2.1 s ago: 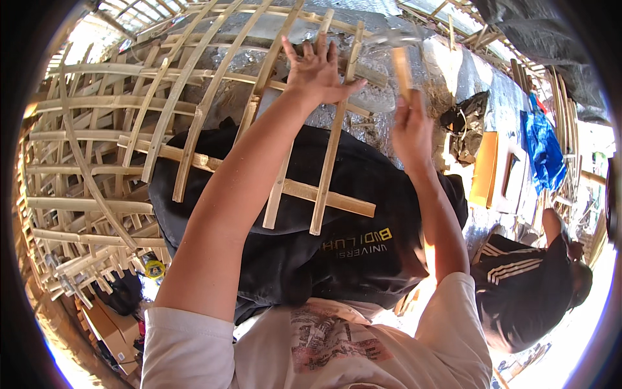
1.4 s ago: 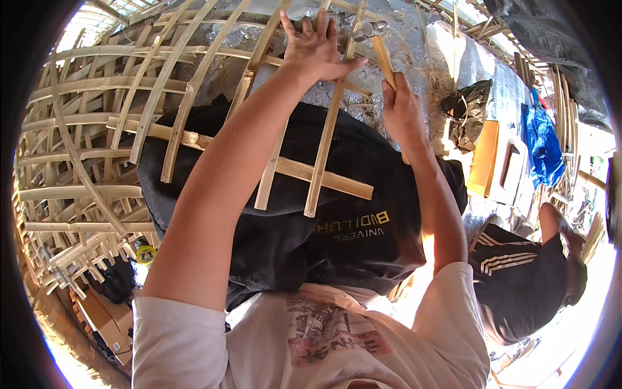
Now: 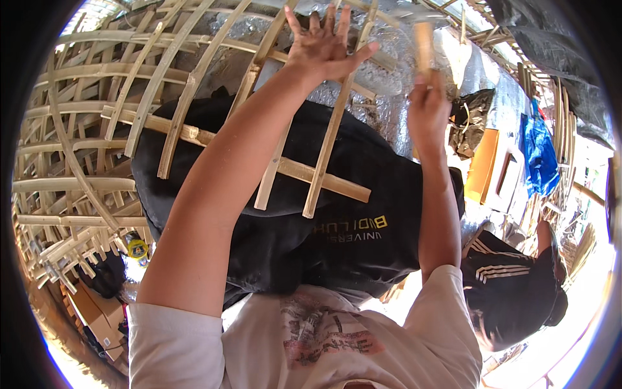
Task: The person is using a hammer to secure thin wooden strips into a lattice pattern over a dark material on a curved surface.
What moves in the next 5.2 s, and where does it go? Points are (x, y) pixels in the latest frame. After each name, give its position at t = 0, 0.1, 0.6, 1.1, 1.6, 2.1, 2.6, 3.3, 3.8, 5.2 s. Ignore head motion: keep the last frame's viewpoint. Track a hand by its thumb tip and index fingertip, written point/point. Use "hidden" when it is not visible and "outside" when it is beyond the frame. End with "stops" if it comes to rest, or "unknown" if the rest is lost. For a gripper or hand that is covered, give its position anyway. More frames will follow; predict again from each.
wooden-handled hammer: (425, 66) (420, 61) (432, 60) (425, 83) (425, 86) (449, 111) (450, 120) (448, 129) (447, 133) (439, 137)
left hand: (375, 49)/(348, 14) (370, 46)/(341, 11) (369, 46)/(340, 5) (369, 39)/outside (301, 94)/(285, 59) (152, 244)/(144, 233) (183, 234)/(162, 240) (166, 233)/(151, 235) (125, 229)/(131, 218) (263, 81)/(232, 59)
right hand: (409, 78)/(413, 74) (408, 75)/(411, 74) (417, 69)/(419, 69) (422, 71)/(415, 80) (433, 67)/(422, 74) (462, 92)/(458, 105) (466, 105)/(460, 117) (465, 107)/(456, 119) (466, 113)/(456, 123) (454, 117)/(447, 127)

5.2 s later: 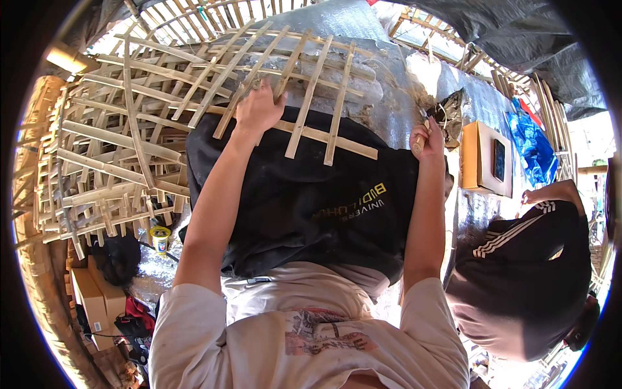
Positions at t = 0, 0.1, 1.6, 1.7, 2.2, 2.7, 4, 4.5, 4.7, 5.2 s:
wooden-handled hammer: (423, 134) (423, 135) (422, 131) (421, 129) (420, 130) (425, 134) (433, 106) (430, 68) (408, 89) (387, 128)
left hand: (284, 94)/(264, 81) (284, 95)/(264, 83) (285, 96)/(268, 91) (283, 93)/(268, 90) (285, 96)/(271, 95) stops
right hand: (430, 114)/(427, 123) (430, 114)/(427, 123) (430, 114)/(427, 123) (428, 113)/(425, 122) (428, 115)/(427, 123) (429, 115)/(428, 124) (434, 98)/(434, 90) (422, 74)/(427, 68) (411, 96)/(412, 94) (388, 128)/(390, 130)

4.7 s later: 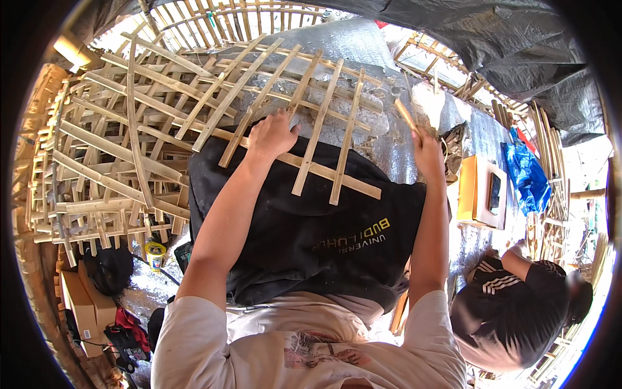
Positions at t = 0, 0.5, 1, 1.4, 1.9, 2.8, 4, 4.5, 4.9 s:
wooden-handled hammer: (412, 124) (388, 161) (372, 152) (369, 150) (374, 154) (370, 143) stops
right hand: (415, 133)/(416, 130) (388, 161)/(390, 163) (375, 154)/(376, 156) (372, 153)/(372, 154) (376, 155)/(377, 155) (372, 147)/(372, 149) stops

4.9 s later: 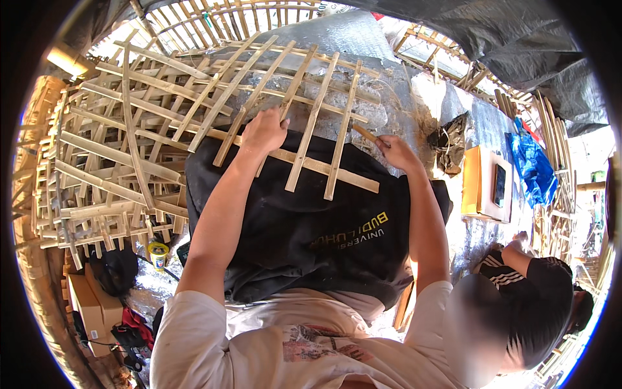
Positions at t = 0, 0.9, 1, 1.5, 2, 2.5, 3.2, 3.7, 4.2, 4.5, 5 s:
wooden-handled hammer: (374, 139) (376, 143) (376, 140) (372, 134) (365, 132) (368, 131) (416, 140) (413, 140) (406, 142) stops
bamboo strip lattice panel: (285, 98) (286, 97) (286, 97) (281, 76) (268, 43) (284, 73) (280, 97) (278, 104) (278, 105) (279, 105) (284, 104)
left hand: (287, 121)/(276, 118) (288, 121)/(277, 116) (287, 121)/(276, 116) (281, 99)/(272, 96) (243, 89)/(244, 88) (256, 113)/(259, 103) (275, 129)/(263, 122) (277, 133)/(264, 124) (282, 135)/(265, 128) (284, 132)/(267, 124) (268, 95)/(258, 100)
right hand: (377, 142)/(377, 142) (379, 145)/(379, 145) (377, 143)/(377, 142) (374, 136)/(374, 133) (370, 136)/(368, 134) (373, 137)/(370, 135) (417, 145)/(417, 144) (415, 143)/(417, 143) (411, 146)/(412, 147) stops

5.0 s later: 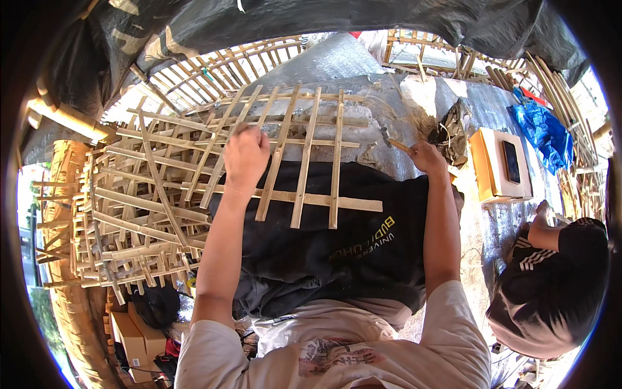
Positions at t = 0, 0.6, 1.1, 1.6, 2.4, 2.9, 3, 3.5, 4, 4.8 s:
left hand: (264, 137)/(257, 143) (271, 123)/(260, 93) (325, 135)/(311, 125) (312, 129)/(301, 118) (318, 135)/(300, 120) (316, 137)/(302, 121) stops

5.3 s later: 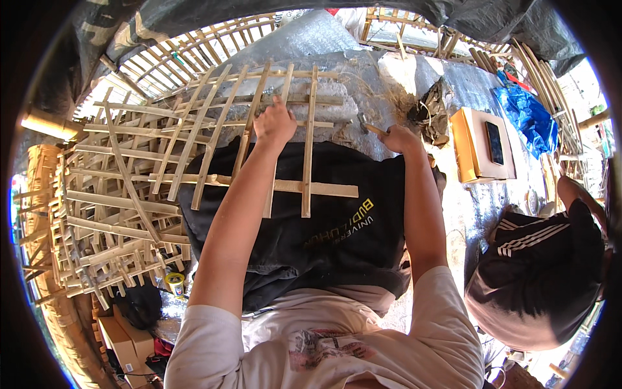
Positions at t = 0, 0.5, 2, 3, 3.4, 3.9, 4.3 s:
wooden-handled hammer: (382, 133) (380, 133) (377, 132) (370, 157) stops
left hand: (289, 113)/(274, 100) (279, 155)/(267, 137) (277, 181)/(272, 160) (276, 191)/(272, 163) stops
right hand: (377, 135)/(389, 138) (375, 134)/(388, 139) (372, 138)/(384, 139) (429, 113)/(429, 111) (405, 111)/(403, 107) (405, 113)/(406, 108) (411, 112)/(413, 108)

